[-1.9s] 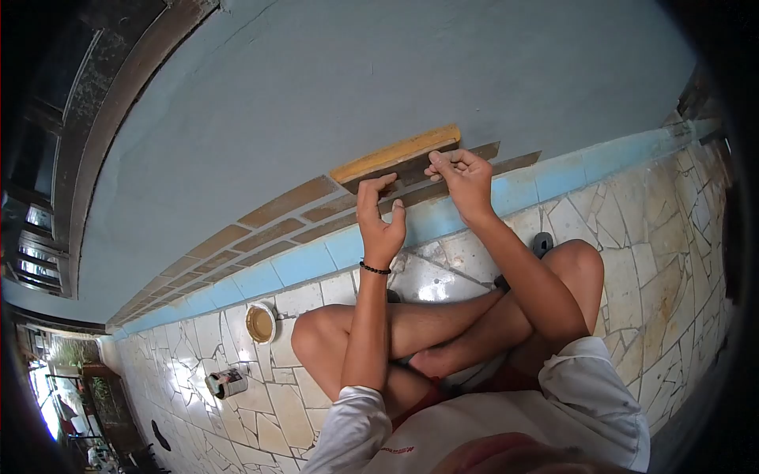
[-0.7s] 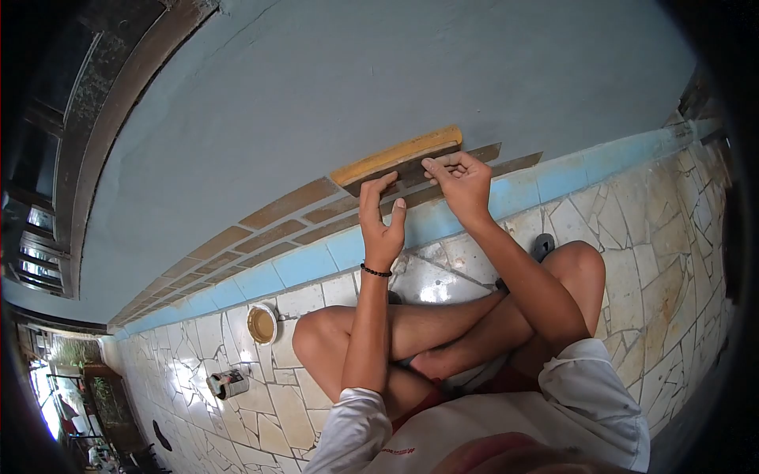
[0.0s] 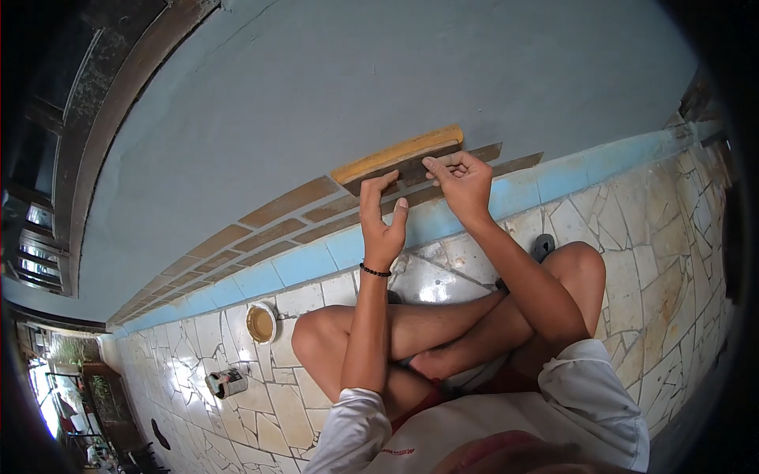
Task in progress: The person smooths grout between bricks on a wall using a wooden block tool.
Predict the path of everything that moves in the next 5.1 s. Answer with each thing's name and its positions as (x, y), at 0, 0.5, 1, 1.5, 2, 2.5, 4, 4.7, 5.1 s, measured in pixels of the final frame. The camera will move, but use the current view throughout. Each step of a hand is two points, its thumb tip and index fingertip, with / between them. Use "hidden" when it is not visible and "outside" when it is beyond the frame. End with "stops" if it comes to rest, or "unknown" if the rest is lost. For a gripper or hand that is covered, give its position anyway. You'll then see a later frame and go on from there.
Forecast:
left hand: (407, 200)/(398, 175) (404, 206)/(401, 181) (401, 210)/(402, 181) (403, 210)/(399, 177) (406, 215)/(397, 174) (408, 212)/(396, 174) (411, 216)/(399, 177) stops

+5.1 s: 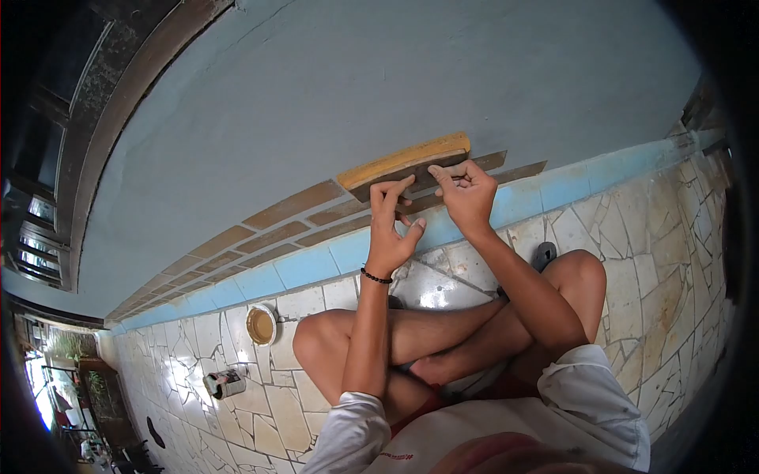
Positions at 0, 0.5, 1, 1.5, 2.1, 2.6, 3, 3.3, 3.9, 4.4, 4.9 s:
left hand: (420, 222)/(413, 179) (429, 219)/(412, 176) (429, 219)/(413, 177) (431, 221)/(415, 180) (427, 215)/(418, 187) (404, 203)/(397, 191) (415, 202)/(401, 184) (413, 201)/(399, 183) (387, 192)/(389, 200) stops
right hand: (434, 168)/(442, 175) (434, 167)/(442, 173) (432, 166)/(442, 173) (434, 169)/(442, 176) (423, 183)/(428, 175) (437, 181)/(442, 177) (436, 169)/(441, 173) (435, 166)/(440, 170) (442, 167)/(442, 179) (435, 165)/(442, 178) (435, 167)/(444, 178)

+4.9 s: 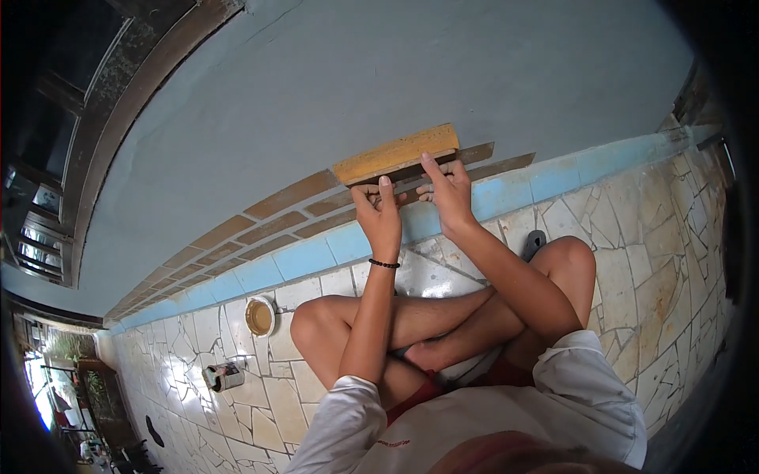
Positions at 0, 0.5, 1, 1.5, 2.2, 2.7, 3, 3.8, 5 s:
yellow sponge block with dark backing: (397, 155) (397, 160) (399, 161) (401, 172) (588, 208) (696, 233) (647, 197) (597, 165) (577, 152)
left hand: (381, 177)/(381, 190) (374, 181)/(381, 198) (371, 182)/(381, 202) (370, 192)/(376, 209) (475, 246)/(479, 237) (514, 208)/(509, 210) (531, 203)/(529, 204) (569, 217)/(572, 215) (539, 179)/(540, 187)
right hand: (424, 155)/(433, 167) (425, 157)/(438, 173) (425, 159)/(440, 178) (430, 172)/(442, 189) (627, 238)/(619, 222) (716, 275)/(707, 258) (680, 211)/(667, 210) (625, 165)/(615, 171) (604, 146)/(596, 158)

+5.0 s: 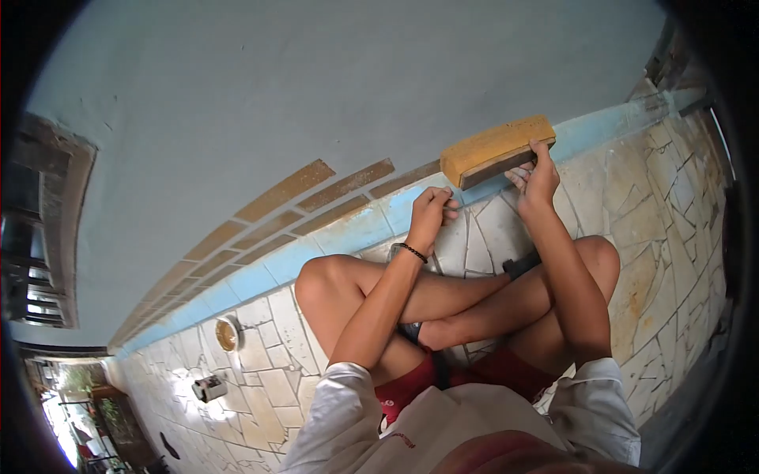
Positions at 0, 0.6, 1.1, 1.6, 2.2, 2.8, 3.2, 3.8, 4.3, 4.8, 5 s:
yellow sponge block with dark backing: (497, 150) (461, 162) (453, 156) (451, 156) (450, 154) (451, 154) stops
left hand: (448, 190)/(452, 198) (404, 194)/(416, 205) (409, 178)/(414, 192) (408, 178)/(413, 190) (409, 177)/(414, 189) (410, 176)/(415, 188) stops
right hand: (532, 139)/(527, 153) (493, 154)/(495, 170) (482, 151)/(489, 171) (480, 151)/(486, 169) (479, 150)/(484, 167) (479, 148)/(483, 164) (479, 148)/(483, 163) (478, 149)/(482, 163) (459, 166)/(479, 159) (450, 173)/(480, 157) (447, 173)/(481, 153)

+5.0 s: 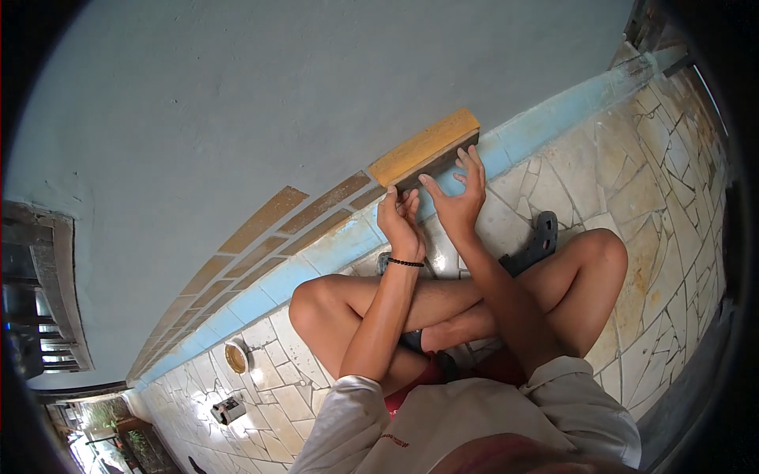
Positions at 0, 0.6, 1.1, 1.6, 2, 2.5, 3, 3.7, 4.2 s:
left hand: (389, 188)/(397, 192) (396, 186)/(409, 186) (402, 184)/(408, 186) (404, 188)/(406, 192) (405, 185)/(402, 185) (409, 184)/(403, 178) (411, 181)/(401, 173) (425, 192)/(411, 171) (420, 180)/(407, 163)
right hand: (425, 177)/(458, 150) (426, 173)/(458, 150) (421, 175)/(457, 148) (422, 177)/(455, 146) (421, 175)/(459, 144) (418, 171)/(449, 150) (417, 162)/(443, 139) (422, 169)/(448, 146) (418, 161)/(442, 140)

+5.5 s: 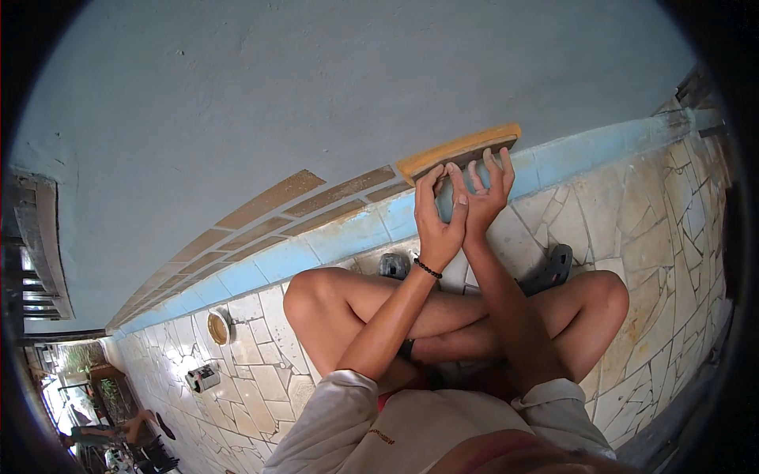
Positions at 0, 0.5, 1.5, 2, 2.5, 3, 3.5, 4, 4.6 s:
left hand: (459, 196)/(441, 167) (455, 208)/(443, 182) (452, 193)/(438, 171) (447, 200)/(435, 183) (443, 185)/(431, 174) (452, 204)/(438, 182) (455, 201)/(442, 183) (456, 194)/(440, 173) (464, 208)/(449, 179)
right hand: (452, 168)/(481, 151) (454, 180)/(488, 159) (453, 171)/(485, 150) (449, 183)/(483, 162) (447, 171)/(478, 153) (456, 178)/(487, 161) stops

